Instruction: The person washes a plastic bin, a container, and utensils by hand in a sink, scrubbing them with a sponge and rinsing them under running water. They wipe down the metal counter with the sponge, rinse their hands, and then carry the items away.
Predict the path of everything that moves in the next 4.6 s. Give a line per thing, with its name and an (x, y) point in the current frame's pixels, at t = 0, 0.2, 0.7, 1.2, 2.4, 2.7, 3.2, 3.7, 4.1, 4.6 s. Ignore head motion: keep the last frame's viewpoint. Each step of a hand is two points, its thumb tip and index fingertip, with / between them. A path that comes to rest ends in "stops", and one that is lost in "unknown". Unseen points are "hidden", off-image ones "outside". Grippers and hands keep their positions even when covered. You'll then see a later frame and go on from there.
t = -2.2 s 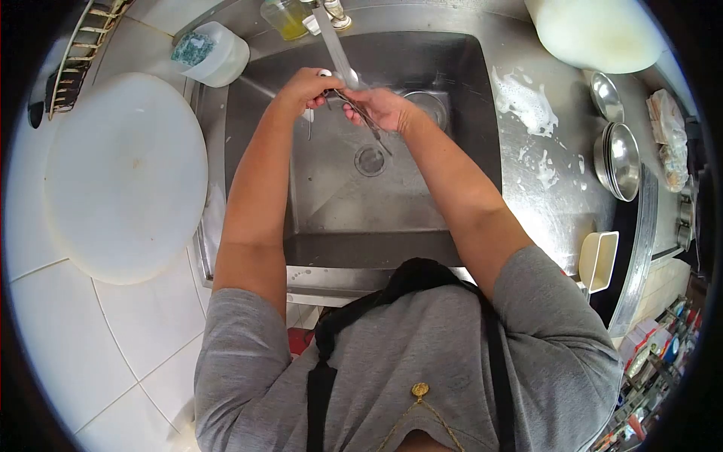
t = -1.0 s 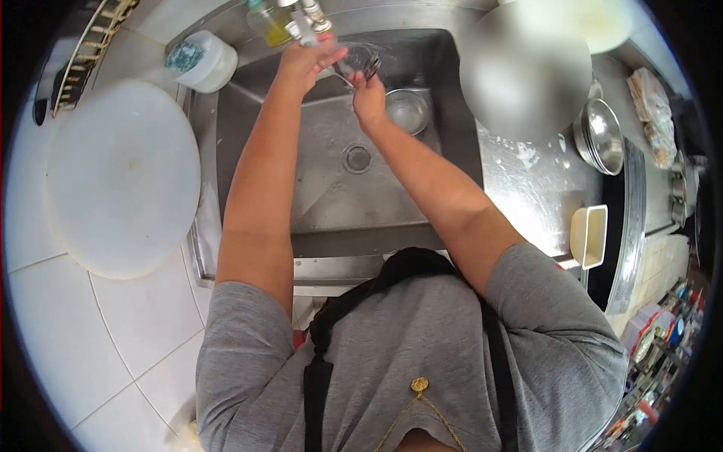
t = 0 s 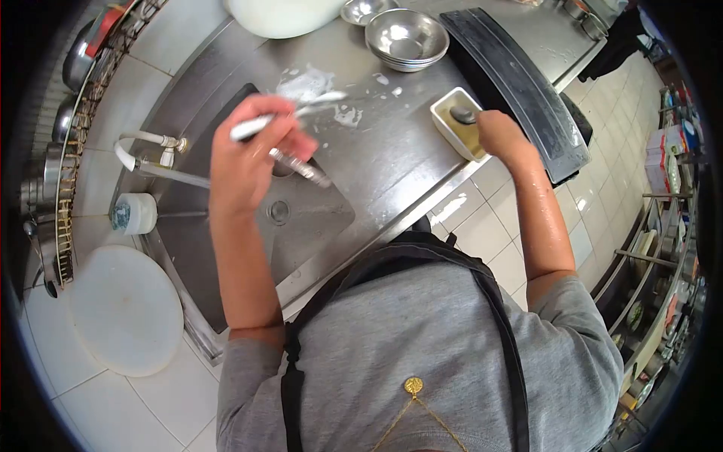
white rice paddle and metal utensil bunch: (288, 130) (400, 86) (434, 75) (447, 103) (439, 109) stops
bunch of metal spoons: (468, 116) (462, 132) (463, 139) (473, 132) (490, 140) (500, 140) (498, 140) (503, 143) stops
left hand: (291, 122)/(292, 111) (397, 58)/(401, 53) (425, 41)/(430, 40) (445, 71)/(444, 70) (411, 123)/(408, 107) (339, 83)/(329, 70) (353, 85)/(347, 74) (215, 159)/(214, 156) (180, 172)/(177, 169) (178, 168)/(177, 164)
right hand: (487, 132)/(483, 131) (483, 142)/(478, 139) (488, 145)/(475, 138) (471, 133)/(477, 114) (486, 131)/(487, 125) (491, 125)/(491, 120) (507, 120)/(504, 113) (371, 137)/(385, 108) (275, 142)/(279, 115) (181, 164)/(173, 170)

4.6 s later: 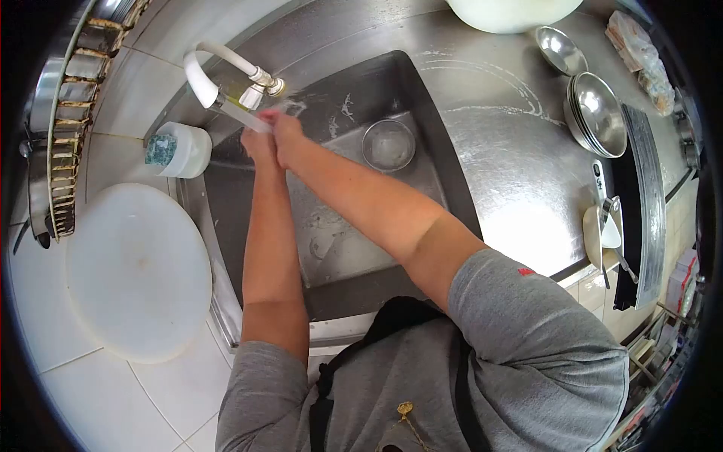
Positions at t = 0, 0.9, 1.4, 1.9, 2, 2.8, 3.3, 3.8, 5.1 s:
cream rectangular plastic container: (602, 235) (602, 235) (602, 235) (602, 235) (602, 235) (602, 235) (602, 235) (607, 235) (657, 228)
long black plastic bin with clear lid: (641, 209) (641, 209) (641, 209) (641, 209) (641, 209) (641, 209) (641, 209) (637, 216) (639, 228)
white rice paddle and metal utensil bunch: (606, 217) (606, 217) (606, 217) (606, 217) (606, 217) (606, 217) (606, 217) (601, 218) (660, 206)
bunch of metal spoons: (624, 264) (624, 264) (624, 264) (624, 264) (624, 264) (624, 264) (624, 264) (625, 264) (659, 253)
left hand: (269, 119)/(269, 113) (271, 128)/(271, 117) (272, 106)/(274, 100) (284, 124)/(285, 118) (274, 123)/(277, 118) (240, 95)/(249, 95) (371, 135)/(355, 119) (599, 243)/(579, 207) (659, 209)/(656, 197)
right hand: (274, 114)/(260, 119) (518, 103)/(547, 98) (296, 100)/(284, 110) (291, 112)/(280, 120) (285, 110)/(275, 117) (397, 196)/(390, 184) (597, 257)/(608, 245) (662, 257)/(657, 244) (660, 258)/(649, 242)

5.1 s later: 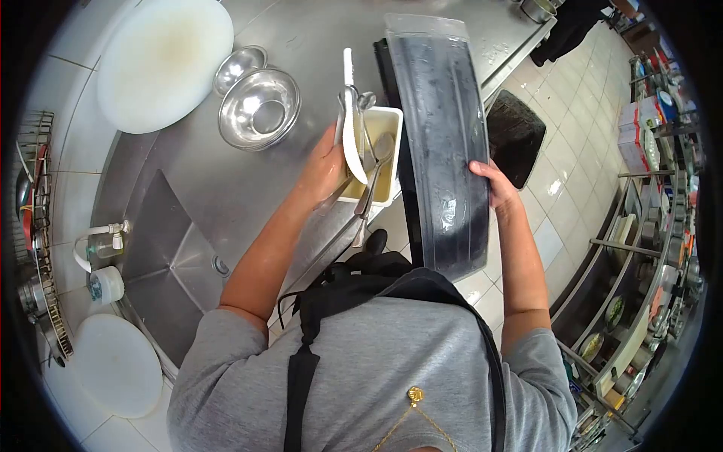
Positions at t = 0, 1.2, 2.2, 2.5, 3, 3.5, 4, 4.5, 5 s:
cream rectangular plastic container: (371, 156) (611, 234) (622, 87) (631, 63) hidden hidden hidden hidden hidden
long black plastic bin with clear lid: (438, 147) (557, 240) hidden hidden hidden (659, 79) (656, 64) (666, 83) (666, 82)
white rice paddle and metal utensil bunch: (351, 130) (632, 209) (629, 73) (635, 53) hidden hidden hidden hidden hidden
bunch of metal spoons: (369, 190) (592, 253) (629, 94) (638, 67) hidden hidden hidden hidden hidden
left hand: (349, 136)/(357, 120) (622, 208)/(621, 205) (624, 77)/(619, 75) (633, 55)/(630, 53) unknown
right hand: (472, 165)/(460, 153) (593, 238)/(590, 219) unknown

